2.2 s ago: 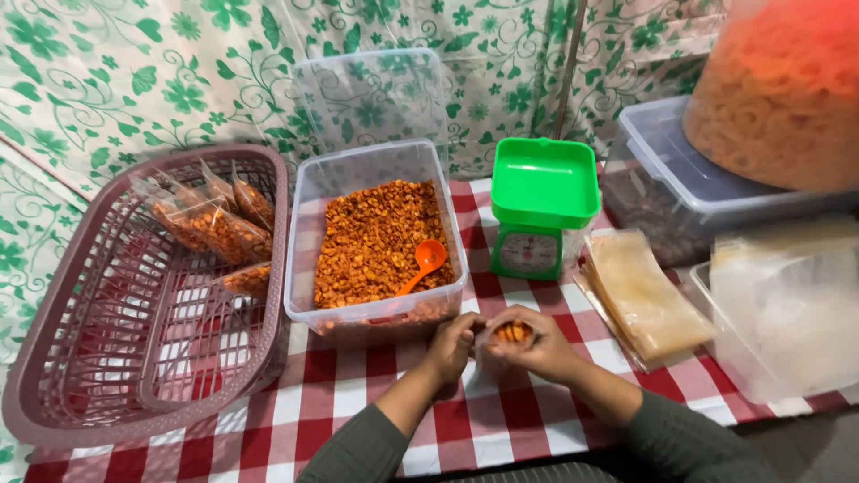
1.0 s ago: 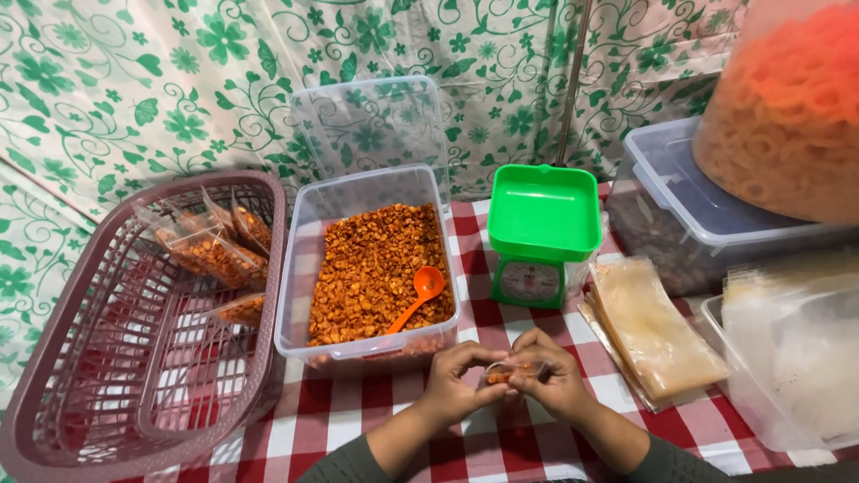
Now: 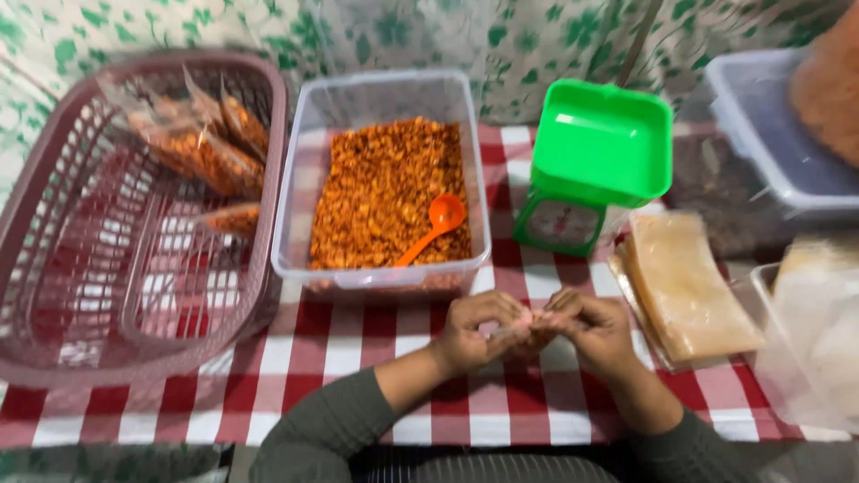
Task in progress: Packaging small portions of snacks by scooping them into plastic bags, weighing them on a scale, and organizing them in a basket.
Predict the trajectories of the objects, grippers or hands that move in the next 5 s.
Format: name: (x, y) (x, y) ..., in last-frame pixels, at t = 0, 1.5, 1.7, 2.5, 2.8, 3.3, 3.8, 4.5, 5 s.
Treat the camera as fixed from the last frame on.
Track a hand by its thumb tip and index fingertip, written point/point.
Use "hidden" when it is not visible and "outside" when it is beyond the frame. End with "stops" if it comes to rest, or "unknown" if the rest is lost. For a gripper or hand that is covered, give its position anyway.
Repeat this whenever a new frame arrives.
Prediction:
left hand: (527, 332)/(515, 332) (529, 331)/(527, 322) (529, 329)/(525, 323) (529, 318)/(526, 315) (528, 319)/(527, 316) (529, 323)/(529, 319) (521, 326)/(520, 317) stops
right hand: (546, 321)/(552, 328) (538, 326)/(540, 320) (536, 326)/(540, 320) (535, 326)/(540, 317) (533, 326)/(539, 320) (536, 324)/(540, 324) (531, 324)/(531, 319) (533, 327)/(533, 326) (532, 328)/(532, 326)

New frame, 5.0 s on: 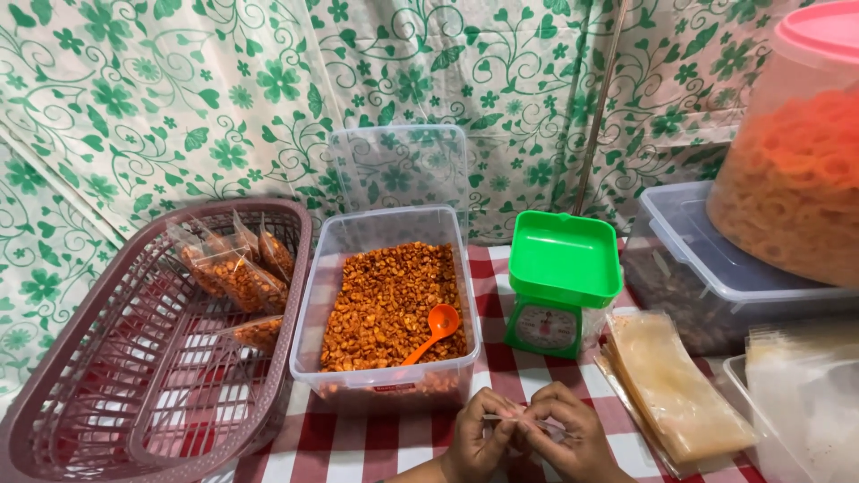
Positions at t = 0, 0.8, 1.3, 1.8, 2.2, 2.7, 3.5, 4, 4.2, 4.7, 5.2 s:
clear bag filled with orange snacks: (518, 428) (514, 429) (523, 434) (523, 434) (521, 430) (516, 446) (249, 426) (221, 295) (232, 298) stops
left hand: (507, 422)/(508, 416) (494, 416)/(508, 417) (498, 414)/(507, 418) (496, 409)/(502, 416) (518, 439)/(514, 407) outside/(528, 455) outside outside outside outside unknown
right hand: (525, 424)/(525, 423) (533, 426)/(537, 425) (551, 431)/(561, 431) (555, 428)/(569, 431) (551, 413)/(562, 420) (524, 436)/(541, 427) (290, 366)/(284, 370) (225, 267)/(217, 269) (234, 271)/(236, 269) (263, 344)/(247, 296) (647, 384)/(643, 332)

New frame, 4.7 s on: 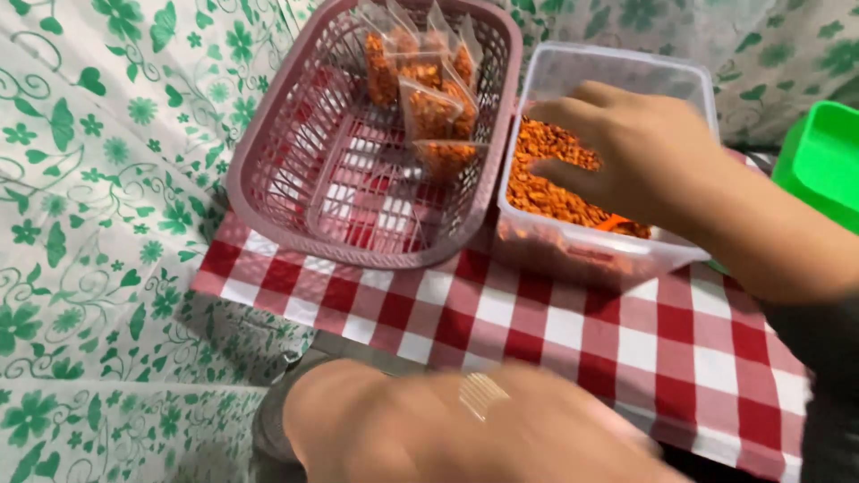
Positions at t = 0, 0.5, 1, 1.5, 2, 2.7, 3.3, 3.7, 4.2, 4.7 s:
empty clear plastic bag: hidden hidden outside outside outside (752, 347) (768, 351) stops
right hand: (539, 172)/(528, 112) outside outside outside outside (771, 333)/(752, 304) (778, 351)/(763, 311) (784, 348)/(756, 313) (781, 364)/(770, 312) (790, 354)/(773, 304)

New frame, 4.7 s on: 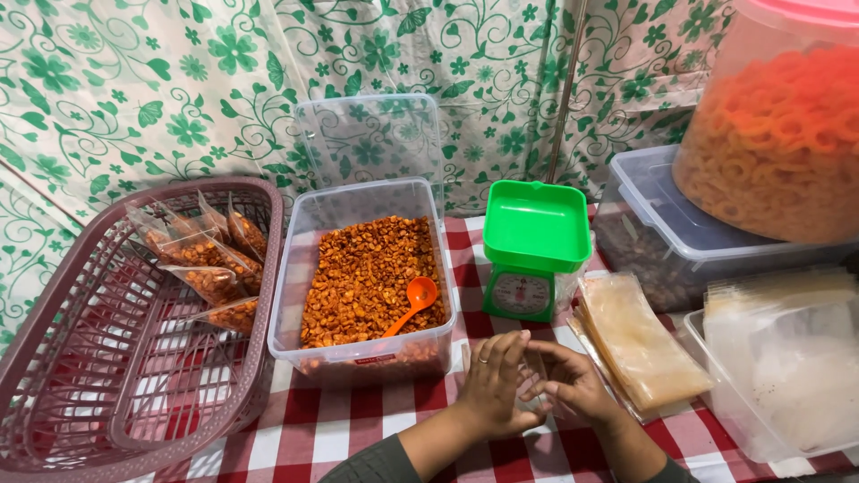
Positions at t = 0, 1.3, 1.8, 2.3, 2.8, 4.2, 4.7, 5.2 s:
empty clear plastic bag: (529, 382) (523, 384) (530, 373) (525, 368) (520, 370) (516, 378) (507, 395) (494, 400)
left hand: (546, 407)/(525, 337) (549, 409)/(524, 341) (534, 389)/(524, 334) (527, 394)/(521, 331) (524, 383)/(525, 336) (503, 397)/(499, 352) (483, 418)/(477, 375) (479, 446)/(428, 390)
right hand: (543, 385)/(525, 344) (534, 381)/(522, 357) (536, 366)/(532, 350) (537, 355)/(549, 353) (529, 377)/(518, 358) (539, 398)/(528, 360) (544, 415)/(530, 373) (543, 421)/(531, 380)

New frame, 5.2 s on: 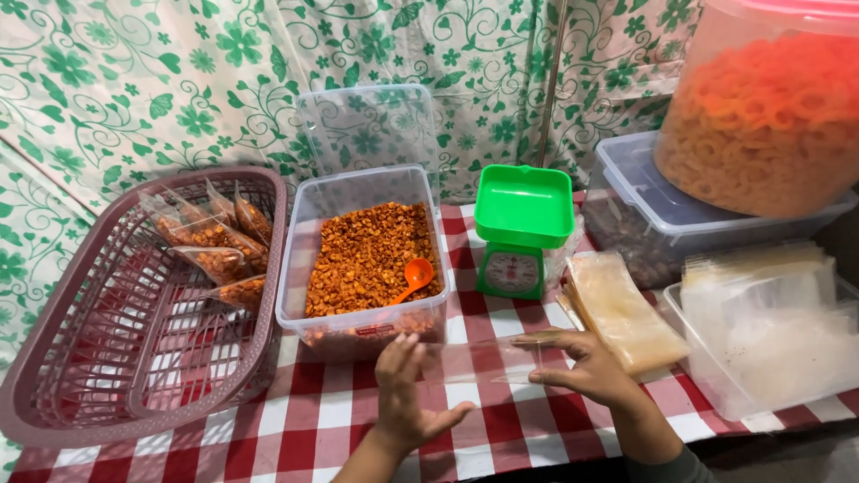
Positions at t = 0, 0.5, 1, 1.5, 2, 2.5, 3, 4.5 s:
empty clear plastic bag: (483, 361) (468, 350) (464, 352) (457, 358) (454, 363) stops
left hand: (470, 402)/(422, 349) (421, 383)/(407, 348) (414, 382)/(404, 355) (404, 380)/(401, 365) (405, 381)/(399, 372) (399, 380)/(391, 363) (400, 379)/(392, 362) (404, 379)/(400, 377)
right hand: (528, 379)/(518, 342) (510, 367)/(503, 335) (502, 365)/(495, 337) (498, 368)/(488, 340) (494, 371)/(482, 341) (489, 372)/(477, 345) stops

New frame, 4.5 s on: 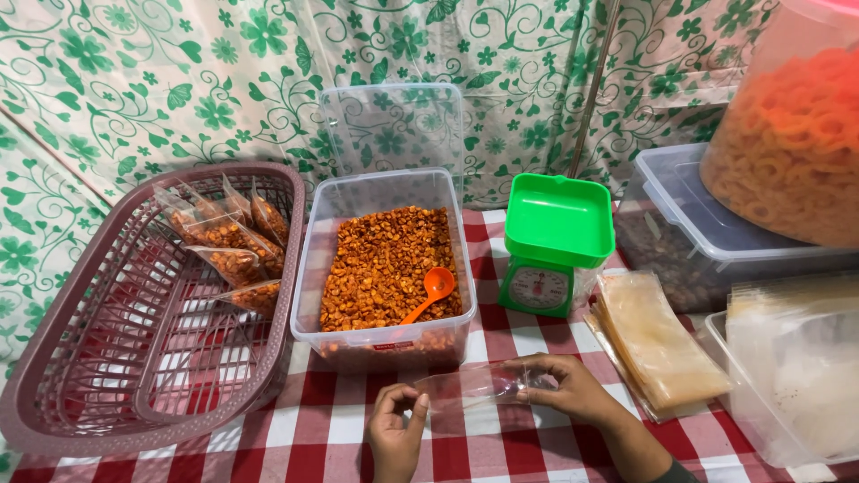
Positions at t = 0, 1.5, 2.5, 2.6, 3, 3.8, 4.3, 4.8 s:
left hand: (423, 398)/(418, 395) (414, 396)/(423, 388) (416, 401)/(416, 409) (416, 402)/(416, 410) (415, 398)/(418, 387) (416, 402)/(413, 412) (414, 398)/(416, 402) (421, 412)/(416, 389)

